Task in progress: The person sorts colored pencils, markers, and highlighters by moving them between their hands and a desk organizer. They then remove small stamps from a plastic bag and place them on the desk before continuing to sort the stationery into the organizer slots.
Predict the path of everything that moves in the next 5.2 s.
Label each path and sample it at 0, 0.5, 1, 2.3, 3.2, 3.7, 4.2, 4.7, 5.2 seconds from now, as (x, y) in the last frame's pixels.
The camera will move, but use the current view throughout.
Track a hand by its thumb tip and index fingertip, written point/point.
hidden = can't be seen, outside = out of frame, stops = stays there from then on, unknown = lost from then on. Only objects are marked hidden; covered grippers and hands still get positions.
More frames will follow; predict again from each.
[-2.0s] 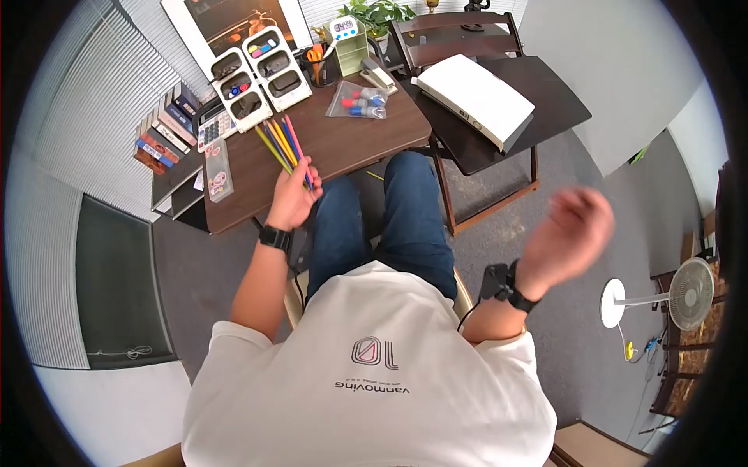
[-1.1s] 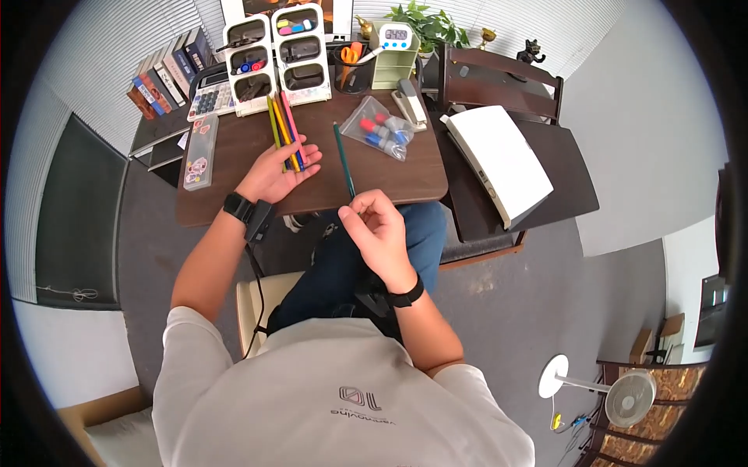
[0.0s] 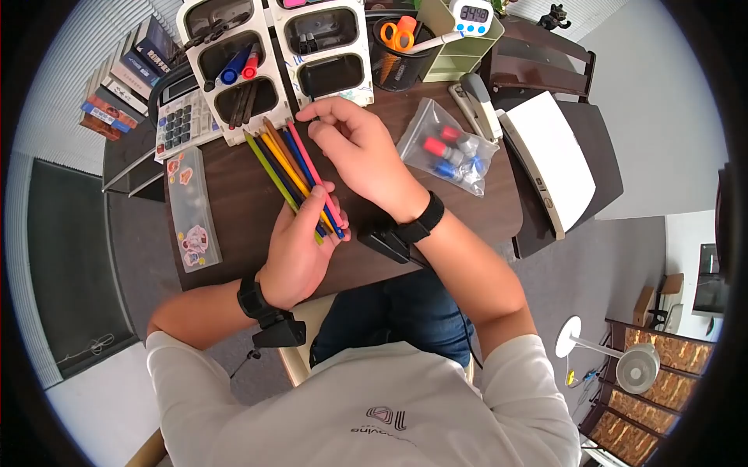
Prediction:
bunch of colored pencils: (296, 180) (314, 180) (312, 179) (320, 177) (306, 186) (313, 176) (298, 185) (317, 176) (308, 179)
pink pencil: (316, 175) (331, 171) (382, 131) (309, 92) stops
blue pencil: (311, 181) (326, 178) (329, 185) (382, 115) (325, 93) stops
brown pencil: (290, 158) (304, 157) (304, 158) (329, 157) (358, 190) (340, 85) (329, 92) stops
light orange pencil: hidden hidden hidden (325, 168) (316, 181) (329, 165) (316, 179) (391, 109) (334, 89)
yellow pencil: (292, 177) (310, 183) (312, 182) (319, 178) (311, 187) (324, 176) (306, 182) (331, 182) (323, 182)
lime green pencil: (282, 187) (297, 185) (295, 184) (305, 176) (290, 188) (301, 179) (286, 189) (306, 172) (297, 179)
left hand: (312, 188)/(329, 186) (344, 201)/(357, 195) (334, 191)/(349, 190) (342, 193)/(365, 195) (333, 189)/(367, 186) (340, 189)/(372, 205) (328, 186)/(368, 179) (338, 179)/(362, 214) (331, 179)/(353, 217)
right hand: (311, 127)/(301, 115) (364, 240)/(370, 208) (430, 182)/(437, 163) (400, 156)/(399, 126) (404, 219)/(404, 198) (364, 129)/(357, 99) (357, 233)/(365, 221) (425, 148)/(427, 125) (366, 142)/(358, 101)

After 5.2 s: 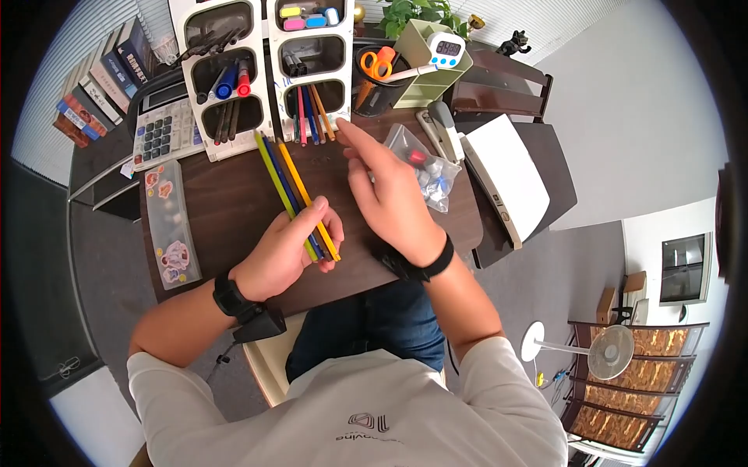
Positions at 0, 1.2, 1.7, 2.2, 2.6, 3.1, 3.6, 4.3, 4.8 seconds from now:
bunch of colored pencils: (296, 196) (302, 190) (288, 200) (286, 183) (274, 194) hidden hidden hidden (314, 114)
yellow pencil: (309, 200) (328, 107) (328, 111) (328, 111) (328, 111) (328, 111) (328, 111) (328, 111) hidden
dark brown pencil: (299, 196) (310, 190) (302, 203) (358, 128) (336, 118) stops
navy blue pencil: (292, 196) (301, 184) (292, 203) (295, 187) (282, 193) (344, 155) (290, 117) (302, 123) hidden
lime green pencil: (285, 196) (295, 189) (279, 199) (278, 181) (268, 194) (271, 198) (269, 192) (366, 135) (299, 115)
left hand: (318, 196)/(337, 232) (319, 191)/(318, 240) (322, 199)/(342, 224) (307, 195)/(323, 224) (287, 186)/(319, 218) (288, 190)/(335, 223) (277, 181)/(319, 220) (288, 181)/(340, 210) (294, 183)/(343, 212)
right hand: (351, 163)/(346, 125) (341, 139)/(346, 124) (345, 252)/(351, 225) (360, 145)/(364, 130) (338, 235)/(337, 204) (385, 203)/(390, 185) (299, 147)/(300, 128) (388, 169)/(395, 151) (306, 119)/(308, 106)

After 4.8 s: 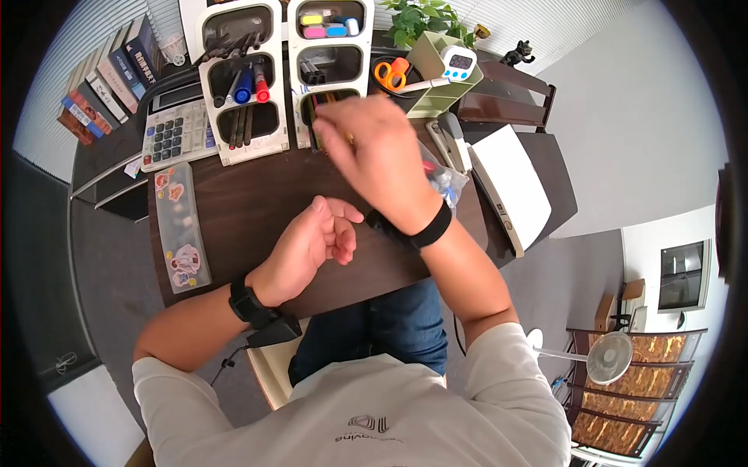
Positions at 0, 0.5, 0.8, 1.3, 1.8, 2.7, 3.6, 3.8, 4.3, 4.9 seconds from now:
pair of white markers with black caps: (311, 74) (349, 98) (360, 215) (365, 231) (310, 111) (315, 70) stops
yellow highlighter: (311, 20) (311, 20) (311, 20) (311, 20) (311, 20) hidden hidden (439, 210) (421, 213) (391, 210)
pink highlighter: (314, 32) (314, 32) (314, 32) (314, 32) (314, 32) hidden (414, 222) (431, 233) (418, 235) (374, 209)
blue highlighter: (335, 32) (335, 32) (335, 32) (335, 32) (335, 32) hidden (407, 203) (421, 212) (404, 206) (349, 188)
blue highlighter with translucent cap: (352, 27) (352, 27) (352, 27) (352, 27) (352, 27) (353, 29) (401, 197) (407, 211) (394, 207) (335, 203)
left hand: (312, 191)/(359, 220) (328, 199)/(354, 208) (345, 217)/(349, 209) (355, 237)/(356, 226) (340, 129)/(349, 103) (343, 43)/(372, 22) (387, 234)/(376, 204) (412, 247)/(407, 229) (396, 242)/(401, 225) (366, 235)/(379, 207)
right hand: (326, 128)/(328, 115) (387, 122)/(393, 99) (411, 219)/(405, 205) (404, 233)/(404, 213) (410, 234)/(406, 214) (412, 242)/(403, 232) (423, 258)/(422, 218) (431, 231)/(423, 224) (424, 235)/(415, 219) (385, 243)/(407, 198)

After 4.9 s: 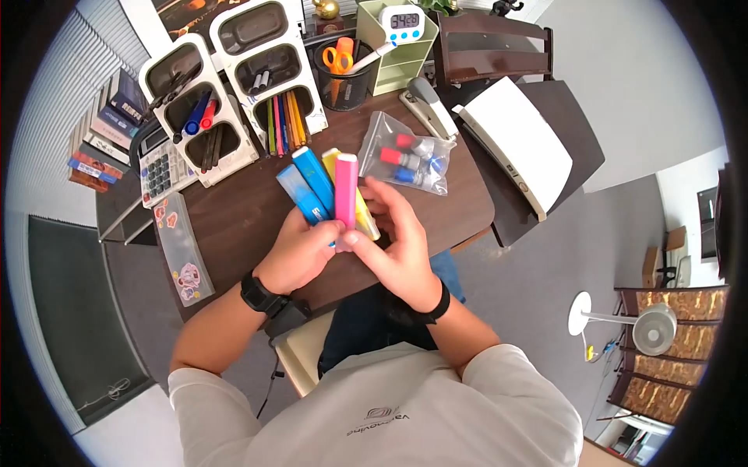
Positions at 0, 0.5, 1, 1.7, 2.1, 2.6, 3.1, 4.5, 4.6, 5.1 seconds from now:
yellow highlighter: (354, 198) (383, 177) (233, 49) stops
pink highlighter: (346, 198) (339, 201) (336, 198) (343, 199) (255, 32) (244, 40) stops
blue highlighter: (316, 183) (312, 183) (310, 188) (315, 190) (327, 198) (322, 195) (308, 192) (223, 39) stops
blue highlighter with translucent cap: (304, 201) (304, 203) (305, 207) (311, 215) (318, 216) (315, 220) (310, 226) (314, 156) (297, 53) (243, 31)
left hand: (339, 227)/(351, 195) (341, 217)/(348, 196) (334, 211)/(344, 209) (334, 213)/(353, 209) (342, 222)/(356, 224) (326, 207)/(358, 217) (313, 202)/(362, 197) (317, 218)/(366, 234) (331, 226)/(371, 233) (341, 227)/(364, 230)
right hand: (349, 234)/(370, 181) (410, 185)/(437, 151) (240, 62)/(228, 45) (359, 240)/(344, 206) (261, 47)/(261, 20) (331, 268)/(321, 243) (339, 254)/(323, 228) (331, 187)/(315, 156) (297, 73)/(305, 34) (289, 98)/(294, 82)

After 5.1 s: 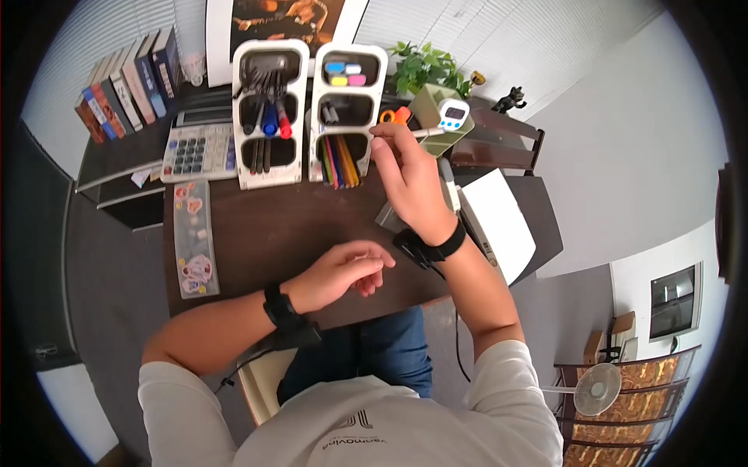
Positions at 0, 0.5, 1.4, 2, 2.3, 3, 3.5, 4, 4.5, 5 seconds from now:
bunch of colored pencils: (339, 162) (336, 161) (389, 300) (398, 279) (341, 229) (332, 235) (344, 233) (354, 232) (349, 244) (331, 220)
dark green pencil: hidden hidden (381, 295) hidden hidden hidden hidden (338, 238) (328, 233) (318, 229)
pink pencil: hidden hidden (388, 293) (387, 268) hidden hidden hidden (344, 232) (336, 230) (327, 227)
light orange pencil: hidden hidden (401, 290) (409, 259) hidden hidden hidden hidden hidden hidden
yellow pencil: hidden hidden (406, 291) (420, 274) hidden hidden hidden hidden hidden hidden
navy blue pencil: hidden hidden (339, 188) (373, 287) hidden hidden hidden (366, 242) (359, 251) (340, 216)
lime green pencil: (327, 163) (348, 218) (381, 301) (375, 266) (363, 260) (335, 246) (333, 244) (348, 224) hidden hidden
left hand: (378, 261)/(391, 267) (379, 271)/(389, 275) (339, 196)/(350, 204) (404, 308)/(401, 264) (377, 243)/(373, 239) (373, 252)/(357, 240) (377, 249)/(377, 237) (376, 253)/(376, 249) (376, 256)/(382, 247) (349, 221)/(357, 211)
right hand: (376, 146)/(376, 133) (348, 134)/(311, 155) (387, 339)/(373, 335) (393, 329)/(397, 326) (344, 302)/(344, 295) (355, 269)/(362, 258) (355, 277)/(363, 255) (358, 271)/(367, 265) (361, 266)/(370, 246) (368, 257)/(374, 235)

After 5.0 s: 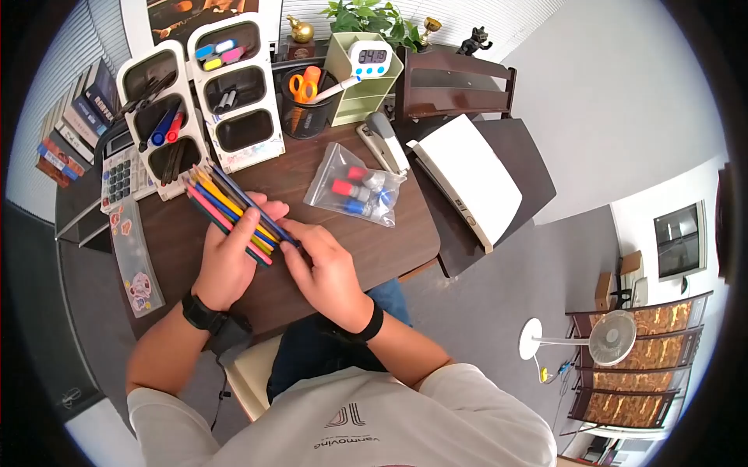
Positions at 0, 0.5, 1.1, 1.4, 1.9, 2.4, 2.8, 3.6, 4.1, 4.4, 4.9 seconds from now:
dark green pencil: (222, 229) (223, 225) (230, 229) (231, 229) (230, 227) (239, 231) stops
pink pencil: (229, 225) (228, 222) (233, 225) (235, 224) (235, 222) (248, 228) (249, 222) (240, 209) (254, 215) (252, 214) (244, 209)
blue pencil: hidden (236, 216) (238, 216) (242, 216) (239, 216) (246, 217) (252, 215) (250, 215) (304, 173) (243, 152) (240, 152)
yellow pencil: hidden (243, 212) (244, 211) (249, 213) (246, 212) (253, 214) (312, 180) (235, 150) stops
dark brown pencil: hidden (250, 214) (256, 218) (299, 220) (236, 156) (235, 157) (235, 157) (235, 157) hidden hidden hidden
navy blue pencil: (254, 207) (245, 144) (231, 155) stops
left hand: (253, 212)/(264, 199) (238, 203)/(255, 193) (241, 211)/(252, 195) (242, 209)/(256, 194) (232, 212)/(256, 191) (244, 210)/(263, 191) stops
right hand: (286, 248)/(287, 222) (271, 174)/(264, 154) (275, 253)/(284, 241) (321, 244)/(320, 226) (246, 182)/(237, 153) (283, 250)/(291, 243) (342, 209)/(348, 189) (273, 245)/(283, 238) (346, 200)/(353, 180) (261, 178)/(253, 153) (276, 247)/(289, 243)

